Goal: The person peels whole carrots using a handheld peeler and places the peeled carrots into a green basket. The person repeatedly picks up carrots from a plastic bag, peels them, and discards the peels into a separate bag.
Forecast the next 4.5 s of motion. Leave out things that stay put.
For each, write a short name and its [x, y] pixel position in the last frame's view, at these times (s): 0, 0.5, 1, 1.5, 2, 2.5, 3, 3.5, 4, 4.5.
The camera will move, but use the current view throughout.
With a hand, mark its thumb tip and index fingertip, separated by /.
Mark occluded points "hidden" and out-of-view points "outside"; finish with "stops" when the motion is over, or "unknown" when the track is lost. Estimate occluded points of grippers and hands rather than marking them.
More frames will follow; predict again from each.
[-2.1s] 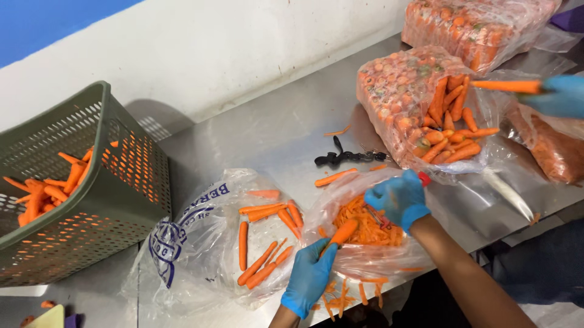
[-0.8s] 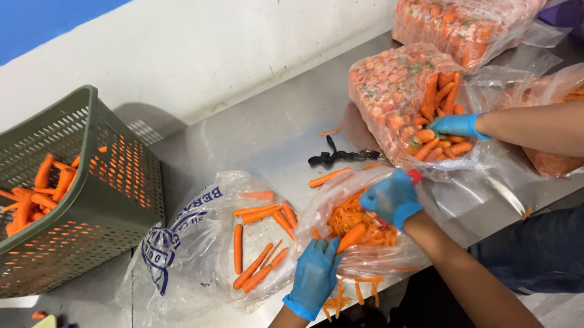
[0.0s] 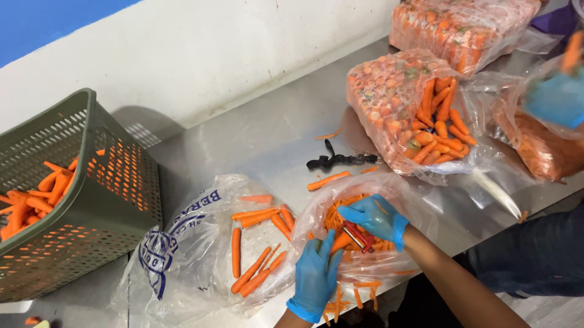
red handheld peeler: [359, 237] [364, 228] [371, 217] [377, 217] [375, 222] [402, 213] [387, 209] [399, 222] [363, 232] [365, 232]
short tapered carrot: [339, 243] [335, 241] [338, 239] [342, 241] [338, 243] [174, 224] hidden hidden hidden hidden
medium tapered carrot: [259, 218] [259, 218] [259, 218] [259, 218] [259, 218] [259, 218] [259, 218] [250, 214] [335, 239] [336, 242]
left hand: [338, 253]/[331, 231] [333, 249]/[330, 234] [330, 252]/[324, 241] [330, 261]/[331, 248] [320, 272]/[328, 252] [169, 247]/[157, 241] [252, 217]/[247, 213] [253, 222]/[248, 221] [330, 244]/[322, 236] [327, 255]/[319, 245]
right hand: [342, 214]/[354, 227] [345, 208]/[354, 217] [353, 204]/[362, 211] [364, 194]/[373, 201] [364, 198]/[370, 204] [395, 184]/[400, 187] [384, 196]/[395, 202] [403, 212]/[407, 219] [357, 210]/[368, 223] [349, 211]/[356, 218]

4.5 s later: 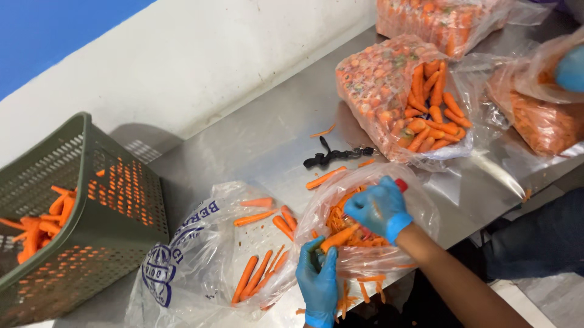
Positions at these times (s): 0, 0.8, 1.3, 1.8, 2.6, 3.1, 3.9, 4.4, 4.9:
red handheld peeler: [369, 225] [376, 214] [365, 219] [363, 232] [358, 231] [365, 220] [359, 232] [361, 227] [371, 216]
left hand: [333, 252]/[324, 242] [334, 252]/[324, 239] [335, 254]/[325, 244] [335, 246]/[337, 241] [337, 251]/[326, 242] [343, 257]/[331, 245] [338, 262]/[341, 252] [339, 267]/[346, 258] [340, 243]/[326, 233]
right hand: [351, 205]/[358, 212] [356, 194]/[370, 203] [355, 194]/[357, 195] [348, 210]/[362, 219] [344, 213]/[357, 216] [349, 209]/[360, 215] [347, 216]/[360, 220] [349, 211]/[357, 215] [355, 191]/[350, 199]

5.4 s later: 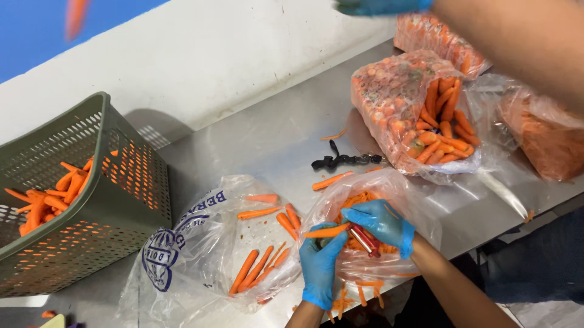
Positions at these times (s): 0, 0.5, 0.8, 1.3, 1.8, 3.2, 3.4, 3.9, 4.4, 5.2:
red handheld peeler: [365, 240] [370, 236] [368, 232] [375, 224] [389, 214] [388, 216] [369, 229] [382, 218] [376, 219] [385, 219]
medium tapered carrot: [327, 232] [345, 240] [342, 245] [349, 240] [346, 240] [341, 241] [341, 243] [349, 244] [346, 241] [349, 245]
left hand: [342, 234]/[336, 227] [338, 248]/[346, 258] [337, 251]/[340, 257] [342, 253]/[342, 249] [338, 254]/[334, 242] [337, 253]/[335, 244] [341, 250]/[340, 242] [343, 257]/[338, 245] [337, 259]/[333, 241] [341, 257]/[339, 248]
right hand: [347, 214]/[350, 227] [352, 205]/[365, 214] [349, 213]/[355, 219] [356, 209]/[366, 216] [365, 200]/[375, 205] [358, 198]/[370, 208] [351, 213]/[358, 219] [362, 206]/[370, 213] [362, 195]/[376, 208] [357, 206]/[367, 211]

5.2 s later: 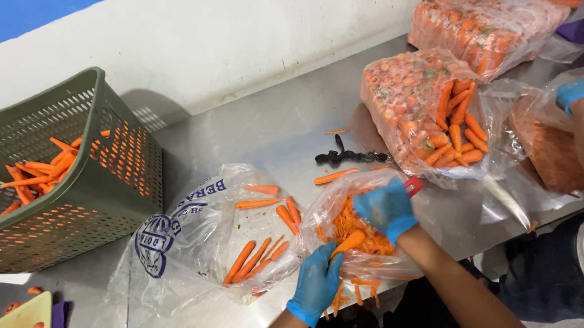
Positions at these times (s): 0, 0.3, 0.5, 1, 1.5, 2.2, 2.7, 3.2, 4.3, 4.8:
red handheld peeler: [385, 219] [357, 239] [383, 215] [390, 217] [397, 214] [391, 227] [389, 228] [391, 227] [381, 219] [358, 250]
medium tapered carrot: [348, 243] [338, 242] [342, 240] [323, 238] [46, 152] hidden hidden hidden hidden hidden
long thick carrot: hidden hidden hidden hidden hidden [277, 246] [275, 245] [253, 219] [275, 208] [328, 243]
slender blunt carrot: [239, 262] [239, 262] [239, 262] [239, 262] [239, 262] [249, 260] [254, 259] hidden hidden [235, 254]
thin pointed carrot: [254, 260] [254, 260] [254, 260] [254, 260] [254, 260] [269, 255] [277, 253] [264, 233] hidden [248, 249]
left hand: [339, 254]/[337, 245] [338, 250]/[334, 239] [334, 255]/[331, 241] [315, 251]/[306, 238] [69, 152]/[20, 146] [281, 254]/[271, 239] [274, 269]/[268, 242] [255, 211]/[252, 206] [272, 223]/[272, 211] [331, 249]/[335, 253]
right hand: [358, 204]/[367, 210] [345, 209]/[359, 217] [370, 194]/[378, 200] [374, 197]/[380, 201] [388, 196]/[399, 202] [393, 217]/[394, 208] [392, 217]/[394, 210] [394, 216]/[395, 208] [365, 244]/[371, 208] [361, 245]/[343, 223]

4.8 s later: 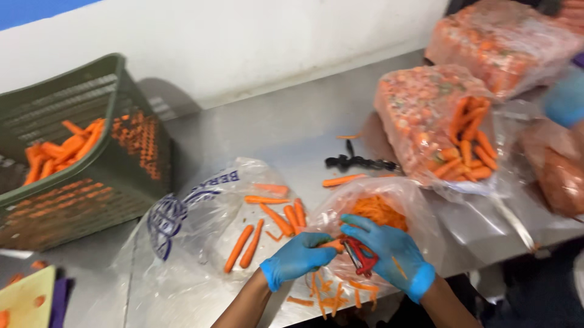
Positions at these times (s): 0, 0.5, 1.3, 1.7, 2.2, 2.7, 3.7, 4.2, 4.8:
red handheld peeler: [360, 255] [394, 234] [358, 242] [370, 227] [377, 221] [367, 220] [383, 222] [392, 219] [382, 219]
long thick carrot: [330, 245] [337, 210] [330, 246] [327, 240] [334, 240] [337, 242] [330, 240] [341, 246] [341, 244]
left hand: [333, 251]/[336, 256] [334, 231]/[335, 221] [328, 255]/[321, 242] [323, 252]/[314, 239] [324, 257]/[319, 241] [323, 260]/[322, 245] [319, 255]/[315, 243] [329, 263]/[322, 247] [328, 266]/[326, 250]
right hand: [363, 250]/[347, 227] [385, 237]/[396, 228] [350, 214]/[361, 227] [358, 212]/[368, 220] [365, 213]/[373, 217] [363, 204]/[368, 215] [375, 202]/[382, 207] [372, 202]/[380, 208] [373, 197]/[382, 207]

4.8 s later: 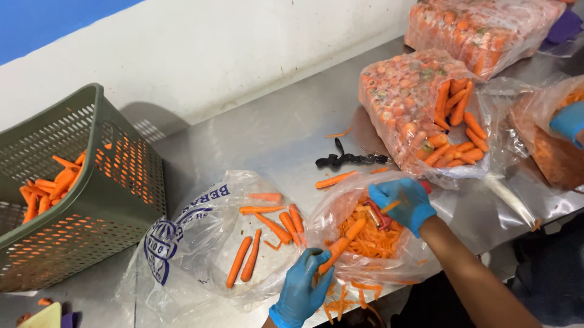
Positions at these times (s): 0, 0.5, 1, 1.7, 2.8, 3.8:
red handheld peeler: [381, 214] [365, 240] [386, 214] [369, 221] [370, 247] [372, 228]
left hand: [331, 270]/[326, 253] [331, 255]/[337, 255] [336, 267]/[327, 254] [341, 270]/[334, 253] [357, 256]/[351, 242] [342, 261]/[349, 271]
right hand: [369, 193]/[379, 202] [350, 210]/[364, 220] [367, 192]/[380, 199] [344, 203]/[356, 212] [348, 220]/[340, 219] [347, 210]/[358, 218]

